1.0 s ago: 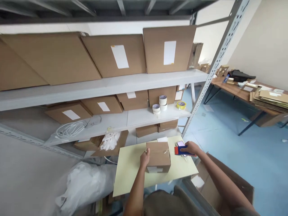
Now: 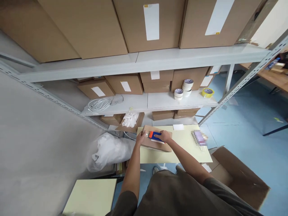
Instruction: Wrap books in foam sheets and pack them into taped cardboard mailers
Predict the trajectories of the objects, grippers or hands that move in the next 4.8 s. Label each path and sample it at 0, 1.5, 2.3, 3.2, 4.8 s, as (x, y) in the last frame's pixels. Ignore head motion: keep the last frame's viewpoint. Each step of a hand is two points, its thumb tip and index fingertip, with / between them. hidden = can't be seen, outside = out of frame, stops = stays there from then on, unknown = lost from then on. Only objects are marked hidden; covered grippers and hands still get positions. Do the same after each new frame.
small taped cardboard box: hidden (162, 138) (160, 138) (159, 138) (161, 133)
orange and blue tape dispenser: (156, 137) (171, 136) (187, 138) (188, 144) (185, 145)
right hand: (155, 135)/(160, 136) (170, 135)/(177, 138) (183, 134)/(186, 133) (178, 138)/(176, 138) (181, 128)/(180, 125)

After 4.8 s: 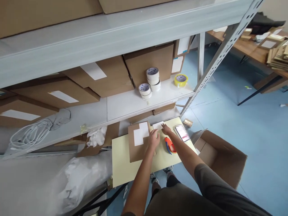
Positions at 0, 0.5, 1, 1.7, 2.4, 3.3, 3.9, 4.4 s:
white adhesive label: hidden hidden hidden (166, 132) hidden (149, 139) (153, 139) (152, 139)
white adhesive label: (158, 125) (162, 128) (164, 128) (168, 132) (175, 127) (163, 130) stops
left hand: (157, 134)/(159, 129) (159, 130)/(156, 127) (161, 129)/(162, 127) (165, 131)/(163, 130) unknown
right hand: (162, 130)/(161, 125) (167, 134)/(165, 129) unknown

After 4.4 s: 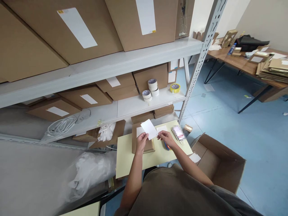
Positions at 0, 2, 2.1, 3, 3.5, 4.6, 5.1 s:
small taped cardboard box: (142, 139) (142, 139) (142, 139) (142, 139) (142, 139) (141, 136) (135, 137)
white adhesive label: (149, 129) (88, 161) (86, 161) (136, 144) (147, 142) (148, 143) (137, 144)
left hand: (149, 133)/(149, 134) (84, 163)/(91, 163) (83, 164)/(90, 164) (133, 148)/(133, 148) (144, 147)/(143, 148) (148, 147)/(149, 140) (137, 147)/(137, 140)
right hand: (158, 134)/(158, 136) (104, 140)/(109, 138) (101, 136)/(106, 135) (136, 148)/(140, 150) (150, 147)/(152, 144) (151, 147)/(151, 142) (140, 148)/(142, 145)

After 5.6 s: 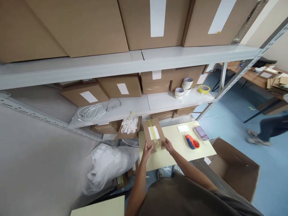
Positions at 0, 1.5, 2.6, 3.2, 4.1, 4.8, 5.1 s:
small taped cardboard box: (154, 134) (247, 149) (225, 164) stops
orange and blue tape dispenser: (192, 142) (192, 142) (192, 142) (191, 140) (189, 138) (176, 131) (169, 131)
left hand: (153, 144)/(148, 139) (257, 155)/(246, 142) (194, 129)/(188, 123) (176, 138)/(172, 135) (179, 147)/(177, 144) (168, 129)/(168, 127) (161, 127)/(163, 128)

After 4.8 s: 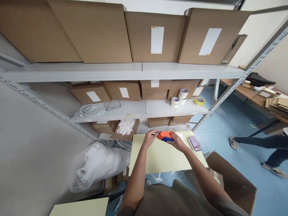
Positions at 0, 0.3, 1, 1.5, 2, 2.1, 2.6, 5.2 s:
orange and blue tape dispenser: (166, 137) (160, 135) (167, 123) (163, 108) stops
left hand: (158, 133)/(159, 131) (152, 130)/(154, 132) (154, 124)/(152, 119) (148, 128)/(140, 122) (144, 133)/(138, 128) (145, 133)/(141, 129) (145, 147)/(141, 142) outside
right hand: (167, 141)/(169, 141) (161, 140)/(163, 138) (168, 127)/(168, 124) (165, 111)/(164, 108) (162, 110)/(161, 105) (161, 111)/(160, 106) (157, 135)/(154, 129) outside

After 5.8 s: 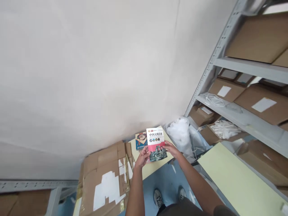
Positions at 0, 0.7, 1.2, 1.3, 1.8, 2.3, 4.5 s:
white and pink book: (157, 144) (225, 155) outside outside outside (287, 170) (257, 181)
left hand: (151, 152)/(152, 146) (223, 160)/(216, 148) (287, 187)/(280, 173) outside/(283, 174) outside outside/(287, 159) unknown
right hand: (163, 147)/(162, 142) (249, 169)/(242, 161) outside outside outside outside (277, 199)/(271, 197)

